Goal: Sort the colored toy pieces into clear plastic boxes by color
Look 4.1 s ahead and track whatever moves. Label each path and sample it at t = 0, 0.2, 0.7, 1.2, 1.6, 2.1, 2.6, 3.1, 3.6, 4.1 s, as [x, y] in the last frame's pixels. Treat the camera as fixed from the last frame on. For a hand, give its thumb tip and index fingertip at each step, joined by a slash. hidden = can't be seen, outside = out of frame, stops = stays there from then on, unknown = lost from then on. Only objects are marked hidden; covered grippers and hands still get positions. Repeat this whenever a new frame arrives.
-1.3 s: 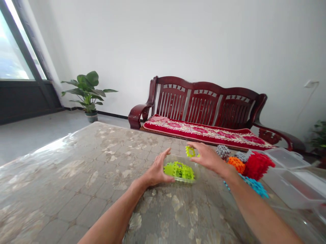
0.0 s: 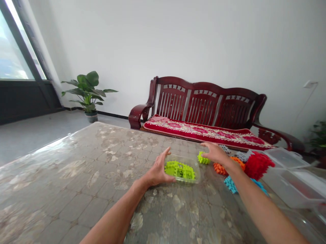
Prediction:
lime green toy piece: hidden [204, 156] [197, 157] [186, 168] hidden hidden hidden hidden hidden hidden
lime green toy piece: hidden hidden hidden hidden hidden [204, 156] [180, 162] [172, 166] [172, 166] hidden
right hand: [203, 154]/[200, 145] [205, 161]/[201, 149] [197, 164]/[190, 151] [187, 171]/[181, 159] [207, 158]/[203, 148] [206, 160]/[202, 151] [182, 169]/[175, 154] [178, 170]/[168, 162] [176, 170]/[169, 161] [178, 165]/[173, 159]

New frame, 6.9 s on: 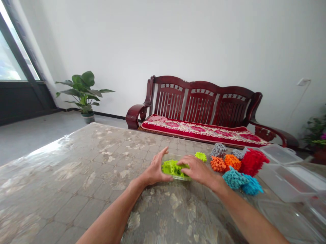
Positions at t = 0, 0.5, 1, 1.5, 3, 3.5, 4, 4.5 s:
lime green toy piece: hidden hidden hidden hidden [199, 157] [177, 158] [169, 160] [169, 166]
right hand: [183, 169]/[177, 166] [184, 165]/[180, 162] [203, 161]/[199, 151] [198, 160]/[194, 148] [203, 162]/[197, 153] [179, 163]/[170, 153] [176, 162]/[170, 159] [175, 161]/[169, 160]

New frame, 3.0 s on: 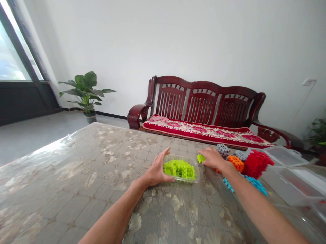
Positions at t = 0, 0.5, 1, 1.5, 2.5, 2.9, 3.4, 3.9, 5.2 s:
lime green toy piece: [201, 158] [178, 159] [171, 161] [170, 167] hidden hidden hidden hidden hidden
lime green toy piece: hidden hidden [202, 160] [202, 160] [191, 157] [179, 168] hidden hidden hidden
left hand: [173, 180]/[169, 148] [174, 181]/[167, 147] [174, 181]/[167, 147] [174, 181]/[168, 147] [175, 180]/[171, 152] [175, 180]/[171, 152] [174, 180]/[176, 160] [173, 177]/[175, 161] [177, 179]/[175, 154]
right hand: [205, 163]/[199, 154] [181, 163]/[171, 154] [177, 163]/[172, 160] [176, 162]/[171, 161] [192, 161]/[189, 150] [181, 169]/[176, 166] [224, 168]/[220, 163] [263, 200]/[258, 194] [318, 241]/[309, 230]

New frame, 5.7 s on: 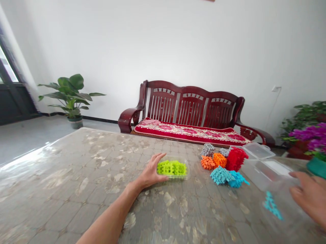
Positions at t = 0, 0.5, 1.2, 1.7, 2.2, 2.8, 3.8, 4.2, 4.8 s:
clear plastic box for green pieces: [172, 169] [172, 169] [172, 169] [172, 169] [172, 169] [172, 169] [175, 155] [174, 148] [176, 145]
clear plastic lid: [255, 195] [247, 178] [174, 163] [172, 165] [172, 164] [173, 165] [176, 150] [175, 143] [176, 140]
teal triangle toy piece: [236, 198] [220, 195] stops
left hand: [168, 178]/[166, 154] [168, 179]/[165, 153] [163, 164]/[162, 151] [159, 163]/[162, 153] [158, 163]/[162, 155] [159, 164]/[164, 156] [169, 160]/[173, 156] [174, 152]/[175, 151] [172, 152]/[174, 145]

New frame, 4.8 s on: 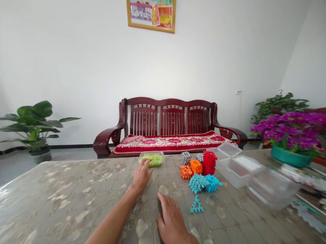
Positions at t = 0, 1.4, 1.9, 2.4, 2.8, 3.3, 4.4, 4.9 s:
clear shallow plastic box: [273, 187] [275, 184] [186, 180] [163, 187] [166, 182] [166, 184] [159, 196] [157, 201]
clear plastic lid: hidden [276, 189] [184, 186] [158, 192] [159, 196] [154, 197] [152, 187] [148, 180]
left hand: [150, 169]/[152, 161] [144, 196]/[147, 188] [146, 193]/[150, 184] [149, 188]/[147, 178] [153, 193]/[147, 176] [140, 184]/[141, 180] [138, 181]/[141, 182] [134, 179]/[133, 174]
right hand: [163, 220]/[156, 194] [257, 181]/[257, 180] [189, 205]/[183, 199] [164, 204]/[159, 204] [172, 192]/[170, 193] [172, 194]/[170, 192] [177, 190]/[174, 190] [175, 195]/[172, 180]

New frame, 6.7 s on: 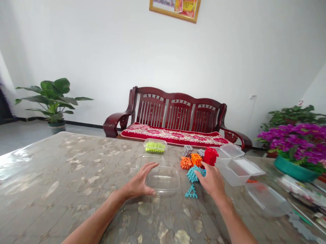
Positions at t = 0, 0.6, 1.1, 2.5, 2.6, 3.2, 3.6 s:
teal square toy piece: hidden hidden [184, 184] [172, 174] [167, 174] [154, 178] [154, 178]
left hand: [156, 194]/[158, 164] [157, 190]/[157, 164] [157, 188]/[156, 163] [160, 191]/[156, 161] [160, 192]/[156, 161] [157, 189]/[155, 160] [155, 183]/[153, 159]
right hand: [197, 170]/[200, 162] [197, 173]/[198, 166] [187, 183]/[187, 174] [176, 181]/[174, 164] [171, 182]/[168, 164] [185, 164]/[181, 160] unknown

